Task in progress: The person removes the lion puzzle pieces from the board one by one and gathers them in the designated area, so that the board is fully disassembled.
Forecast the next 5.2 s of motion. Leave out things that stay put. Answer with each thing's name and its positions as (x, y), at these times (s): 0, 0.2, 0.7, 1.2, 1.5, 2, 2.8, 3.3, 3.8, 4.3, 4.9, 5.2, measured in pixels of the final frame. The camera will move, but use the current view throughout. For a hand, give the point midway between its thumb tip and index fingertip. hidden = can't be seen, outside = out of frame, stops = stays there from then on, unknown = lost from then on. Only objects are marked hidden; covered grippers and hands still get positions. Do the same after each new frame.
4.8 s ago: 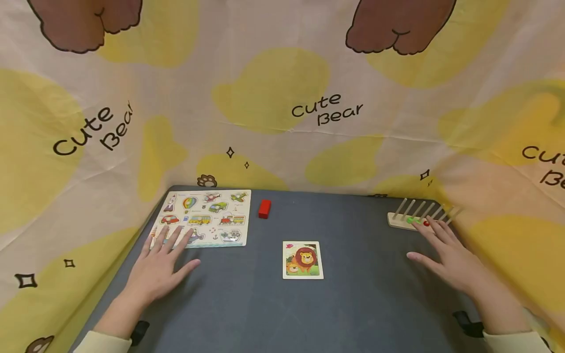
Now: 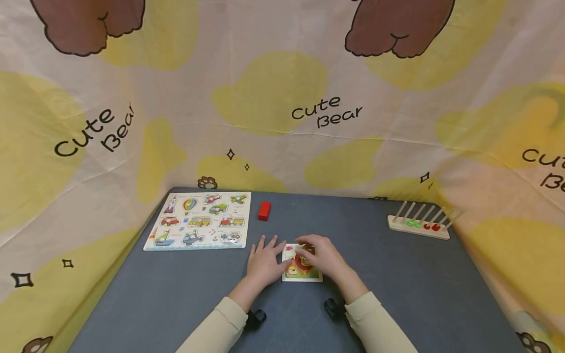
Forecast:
white jigsaw piece with pink mark: (290, 249) (290, 249) (290, 249) (289, 249) (290, 248) (291, 249) (297, 243) (305, 238) (312, 237) (320, 236) (332, 232) (338, 232)
right hand: (293, 248) (290, 249) (288, 251) (286, 252) (285, 252) (286, 251) (292, 243) (302, 236) (308, 234) (316, 232) (330, 227) (336, 227)

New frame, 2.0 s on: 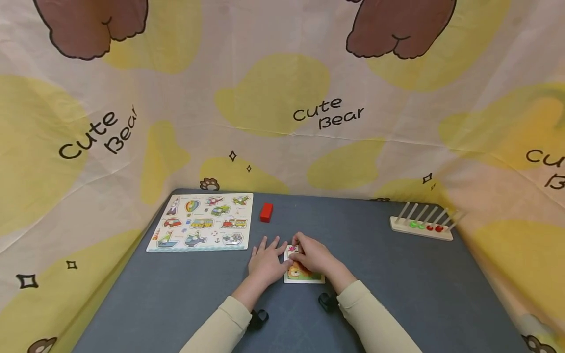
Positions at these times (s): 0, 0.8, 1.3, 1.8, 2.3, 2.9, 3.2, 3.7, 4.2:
white jigsaw piece with pink mark: (293, 250) (299, 245) (307, 239) (314, 238) (322, 237) (334, 233) (340, 233) (345, 234) (346, 235)
right hand: (288, 252) (294, 244) (304, 237) (310, 236) (318, 233) (332, 229) (338, 229) (344, 230) (344, 231)

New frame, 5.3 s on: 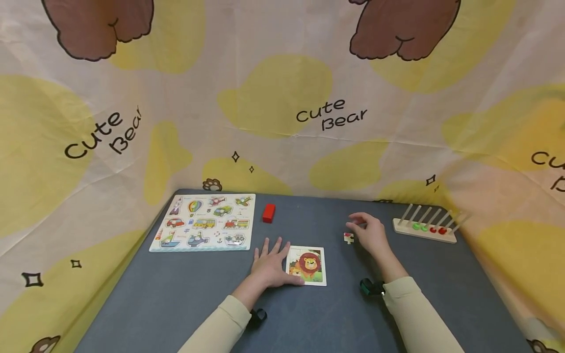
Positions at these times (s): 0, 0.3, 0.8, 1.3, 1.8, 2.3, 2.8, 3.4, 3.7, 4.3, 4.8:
right hand: (346, 220) (341, 220) (332, 222) (323, 228) (314, 235) (305, 243) (297, 248) (295, 256) (294, 256) (296, 253) (298, 251)

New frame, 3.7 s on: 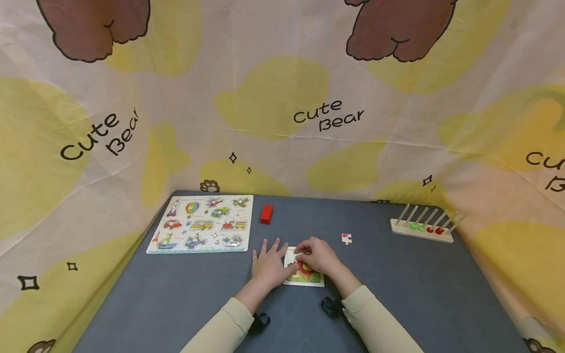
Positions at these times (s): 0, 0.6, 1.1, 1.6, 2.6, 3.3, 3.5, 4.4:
jigsaw piece with red-brown lion mane: (301, 252) (302, 252) (303, 251) (307, 247) (327, 239) (340, 235) (343, 235) (359, 237)
right hand: (292, 257) (294, 254) (296, 252) (302, 248) (325, 237) (340, 232) (343, 232) (360, 234)

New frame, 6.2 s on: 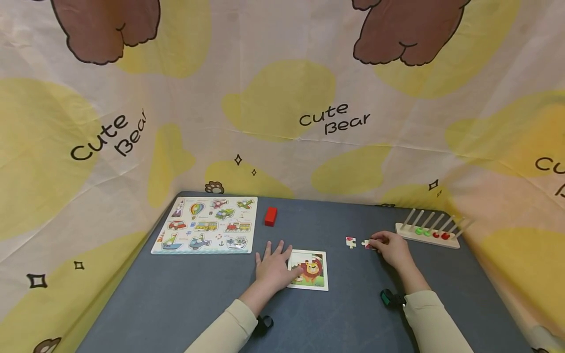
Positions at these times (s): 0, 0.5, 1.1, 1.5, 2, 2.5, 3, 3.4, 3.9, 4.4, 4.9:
right hand: (368, 241) (364, 235) (348, 237) (339, 239) (328, 244) (320, 249) (313, 255) (310, 259) (309, 264) (310, 262) (311, 258)

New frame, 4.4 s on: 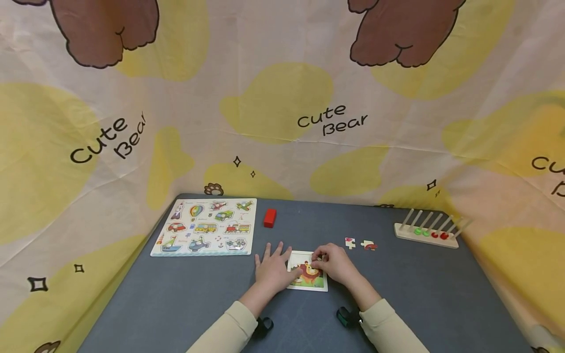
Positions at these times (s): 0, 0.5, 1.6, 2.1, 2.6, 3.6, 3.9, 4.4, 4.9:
jigsaw piece with dark foliage: (316, 257) (317, 255) (327, 246) (336, 246) (348, 246) (367, 247) (372, 246) (385, 244) (387, 245)
right hand: (309, 263) (310, 259) (322, 247) (332, 248) (344, 247) (364, 246) (371, 245) (383, 243) (385, 243)

